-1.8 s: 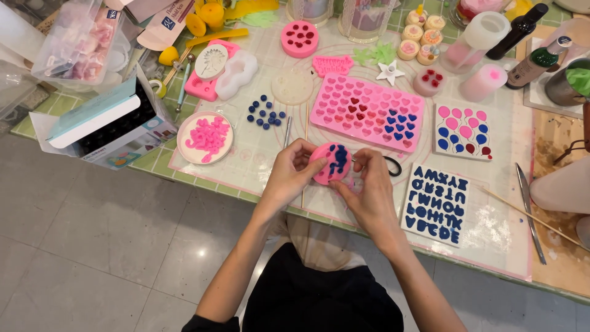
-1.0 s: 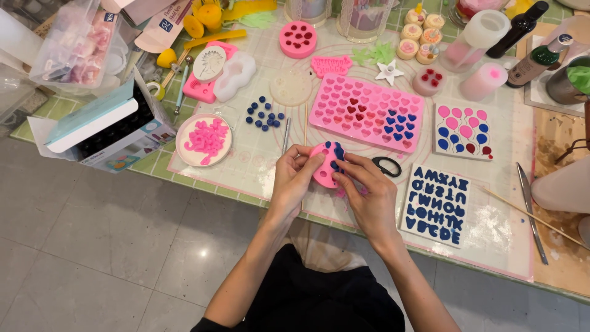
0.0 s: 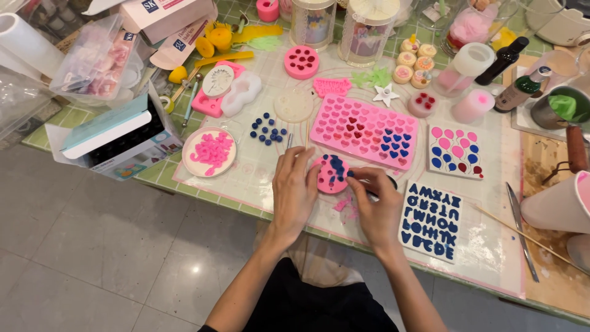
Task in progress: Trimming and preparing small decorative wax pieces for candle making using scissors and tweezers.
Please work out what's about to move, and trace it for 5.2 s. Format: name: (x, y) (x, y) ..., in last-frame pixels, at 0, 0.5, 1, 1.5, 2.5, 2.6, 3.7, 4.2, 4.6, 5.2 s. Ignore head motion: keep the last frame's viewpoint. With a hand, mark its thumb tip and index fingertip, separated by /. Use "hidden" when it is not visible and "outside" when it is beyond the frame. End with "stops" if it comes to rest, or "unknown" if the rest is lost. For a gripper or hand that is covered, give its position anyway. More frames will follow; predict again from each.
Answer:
round pink silicone mold with blue wax: (330, 173) (344, 163) stops
small blue wax berry: (350, 173) (356, 173) (355, 178) (355, 179) (359, 183) (360, 183) (356, 184) (357, 187) (357, 189) (356, 177)
left hand: (317, 166)/(310, 146) (350, 178)/(358, 167) (351, 183)/(354, 170) (352, 183)/(359, 171) (356, 184)/(365, 172) (356, 183)/(366, 172) (354, 187)/(358, 179) (349, 186)/(359, 179) (347, 187)/(360, 180) (351, 182)/(357, 171)
right hand: (351, 179)/(359, 170) (364, 174)/(355, 177) (363, 181)/(357, 175) (359, 189)/(351, 179) (370, 183)/(352, 182) (376, 182)/(355, 183) (364, 189)/(351, 185) (369, 186)/(353, 187) (364, 190)/(352, 188) (368, 179)/(351, 177)

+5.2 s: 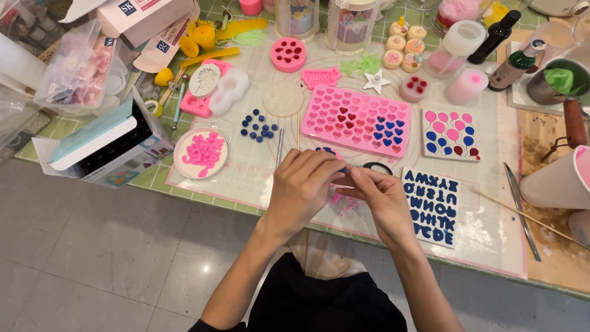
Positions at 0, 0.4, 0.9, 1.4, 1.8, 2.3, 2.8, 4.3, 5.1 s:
small blue wax berry: (344, 171) (352, 175) (354, 179) (345, 183) (339, 187) (337, 190) (346, 178) (333, 184) (330, 185)
left hand: (338, 176)/(342, 165) (350, 183)/(349, 166) (350, 182)/(352, 172) (345, 186)/(343, 170) (341, 195)/(341, 181) (339, 198)/(343, 186) (341, 182)/(340, 169) (334, 190)/(330, 178) (329, 192)/(328, 179)
right hand: (358, 171)/(340, 171) (363, 176)/(342, 175) (365, 179)/(345, 182) (354, 181)/(343, 177) (351, 192)/(343, 187) (347, 193)/(340, 188) (358, 179)/(340, 176) (345, 184)/(328, 184) (351, 182)/(331, 186)

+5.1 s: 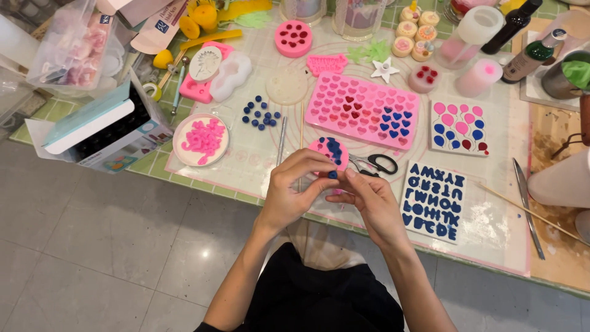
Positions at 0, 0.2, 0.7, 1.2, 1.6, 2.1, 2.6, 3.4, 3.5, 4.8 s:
small blue wax berry: (333, 174) (328, 180) (244, 131) (251, 133) (245, 123) (241, 115) (237, 107) stops
left hand: (332, 182)/(332, 168) (327, 185)/(326, 173) (248, 137)/(244, 128) (241, 143)/(242, 132) (250, 132)/(246, 125) (237, 116)/(236, 99) (324, 157)/(316, 145) (323, 155)/(319, 134) (325, 153)/(309, 136) (333, 167)/(329, 150)
right hand: (354, 172)/(334, 176) (351, 177)/(332, 179) (358, 178)/(342, 176) (359, 178)/(344, 177) (364, 176)/(350, 176) (376, 174)/(360, 171) (341, 174)/(354, 156) (352, 173)/(352, 145) (350, 169)/(358, 144) (340, 161)/(354, 139)

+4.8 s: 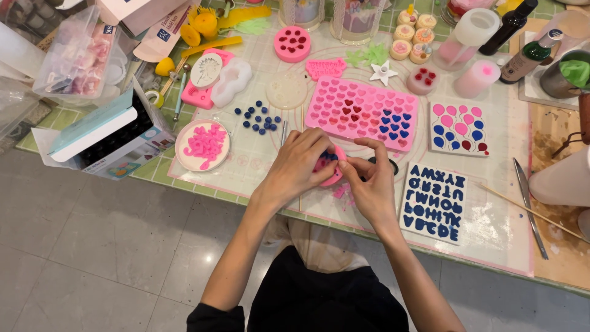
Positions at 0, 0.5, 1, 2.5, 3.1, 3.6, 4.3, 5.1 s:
round pink silicone mold with blue wax: (329, 166) (325, 159) (332, 145) stops
small blue wax berry: hidden hidden (335, 155) (376, 176) (372, 172) (382, 158) (385, 171) (372, 164)
left hand: (334, 169)/(330, 153) (322, 153)/(323, 142) (334, 163)/(337, 135) (372, 176)/(374, 165) (373, 177)/(374, 166) (381, 161)/(380, 146) (386, 174)/(385, 161) (377, 169)/(377, 157)
right hand: (341, 163)/(355, 141) (335, 153)/(342, 136) (342, 161)/(343, 146) (386, 178)/(381, 171) (383, 179)/(378, 166) (388, 162)/(381, 151) (393, 176)/(391, 160) (380, 169)/(380, 154)

